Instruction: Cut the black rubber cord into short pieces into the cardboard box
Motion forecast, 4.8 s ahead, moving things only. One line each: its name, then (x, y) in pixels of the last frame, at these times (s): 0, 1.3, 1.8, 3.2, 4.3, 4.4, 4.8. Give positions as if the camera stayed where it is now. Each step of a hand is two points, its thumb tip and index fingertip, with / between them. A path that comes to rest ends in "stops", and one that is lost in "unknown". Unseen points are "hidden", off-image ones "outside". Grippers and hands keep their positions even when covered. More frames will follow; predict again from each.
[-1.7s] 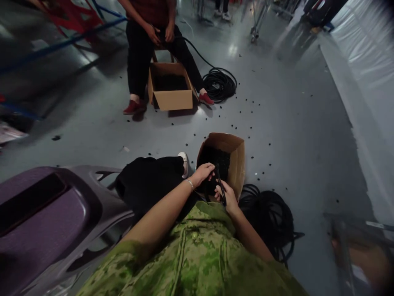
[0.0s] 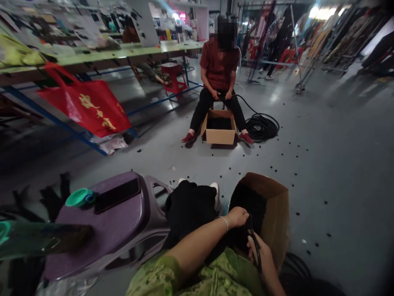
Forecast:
black rubber cord: (247, 218) (247, 217) (248, 217) (247, 222) (245, 223) (243, 224) (246, 227)
left hand: (247, 215)/(248, 222) (249, 216)/(250, 219) (248, 216)/(249, 219) (251, 222)/(248, 226) (248, 223)/(245, 226) (247, 223)/(244, 227) (248, 226)/(245, 231)

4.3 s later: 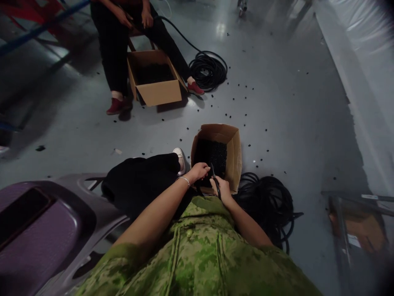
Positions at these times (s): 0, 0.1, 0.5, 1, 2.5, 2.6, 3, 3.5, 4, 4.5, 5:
black scissors: (215, 180) (215, 181) (218, 178) (218, 180) (215, 176) (218, 175) (215, 170) (215, 170) (214, 170) (218, 179) (219, 179)
black rubber cord: (208, 170) (207, 171) (210, 172) (211, 171) (201, 150) (204, 152) (207, 157) (207, 160) (207, 159) (212, 168) (213, 164)
left hand: (211, 169)/(209, 172) (210, 169)/(209, 173) (211, 171)/(210, 176) (210, 170)/(211, 175) (198, 149)/(203, 150) (201, 151)/(205, 152) (206, 156)/(209, 156) (207, 158)/(210, 158) (206, 158)/(209, 161) (212, 166)/(214, 168) (122, 110)/(99, 79)
right hand: (210, 179)/(209, 178) (209, 180)/(208, 180) (212, 177)/(211, 176) (212, 179)/(212, 181) (209, 177)/(210, 172) (212, 175)/(213, 170) (209, 171)/(210, 164) (208, 170)/(209, 164) (208, 171)/(209, 167) (211, 178)/(211, 177) (216, 174)/(216, 178)

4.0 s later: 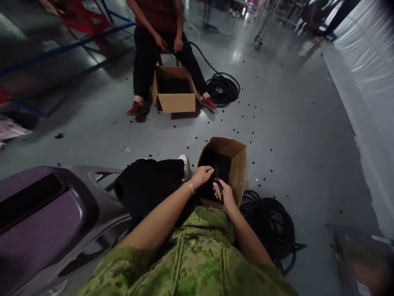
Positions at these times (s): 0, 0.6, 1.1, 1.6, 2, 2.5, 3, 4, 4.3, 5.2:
black scissors: (218, 183) (221, 193) (222, 193) (228, 187) (225, 183) (224, 186) (224, 185) (226, 187) stops
black rubber cord: (213, 171) (217, 181) (218, 176) (219, 172) (220, 168) (217, 171) (218, 172) (219, 175) stops
left hand: (213, 170)/(215, 173) (217, 178)/(218, 181) (155, 118)/(143, 91) (185, 133)/(192, 133) (221, 167)/(224, 166) (218, 170)/(219, 171) (218, 172)/(220, 173) (219, 174)/(220, 178) stops
right hand: (213, 183)/(213, 179) (215, 191)/(214, 190) (219, 187)/(218, 191) (222, 184)/(222, 186) (221, 184)/(221, 179) (218, 186)/(218, 181) (218, 185)/(218, 179) (220, 187)/(219, 182) (219, 190)/(219, 186) (219, 186)/(218, 180)

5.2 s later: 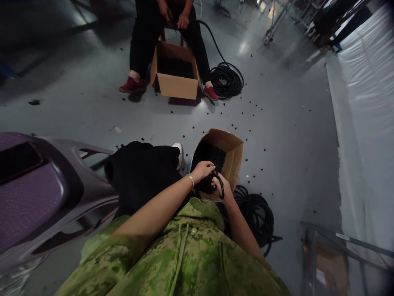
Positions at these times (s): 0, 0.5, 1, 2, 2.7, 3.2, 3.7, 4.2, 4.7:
right hand: (213, 178)/(212, 171) (212, 179)/(211, 176) (212, 179)/(211, 176) (208, 181)/(207, 183) (210, 181)/(208, 181) (211, 180)/(210, 180) (209, 180)/(208, 180) (208, 181)/(208, 183) (211, 181)/(213, 189)

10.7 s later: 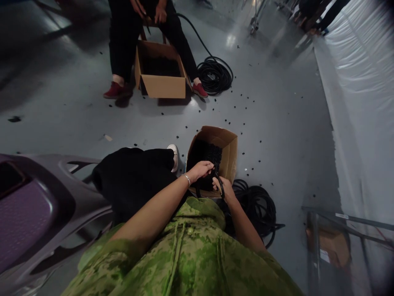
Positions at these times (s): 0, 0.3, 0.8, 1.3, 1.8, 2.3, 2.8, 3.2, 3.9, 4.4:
black scissors: (219, 180) (219, 181) (218, 181) (215, 181) (213, 182) (211, 183) (214, 181) (216, 179) (216, 177) (216, 182)
left hand: (216, 165)/(213, 170) (216, 166)/(213, 171) (214, 166)/(212, 171) (208, 164)/(210, 168) (206, 166)/(208, 166) (205, 166)/(207, 167) (209, 165)/(208, 166) stops
right hand: (212, 177)/(213, 183) (212, 177)/(213, 181) (211, 177)/(213, 186) (209, 179)/(210, 187) (207, 180)/(207, 188) (206, 181)/(205, 188) unknown

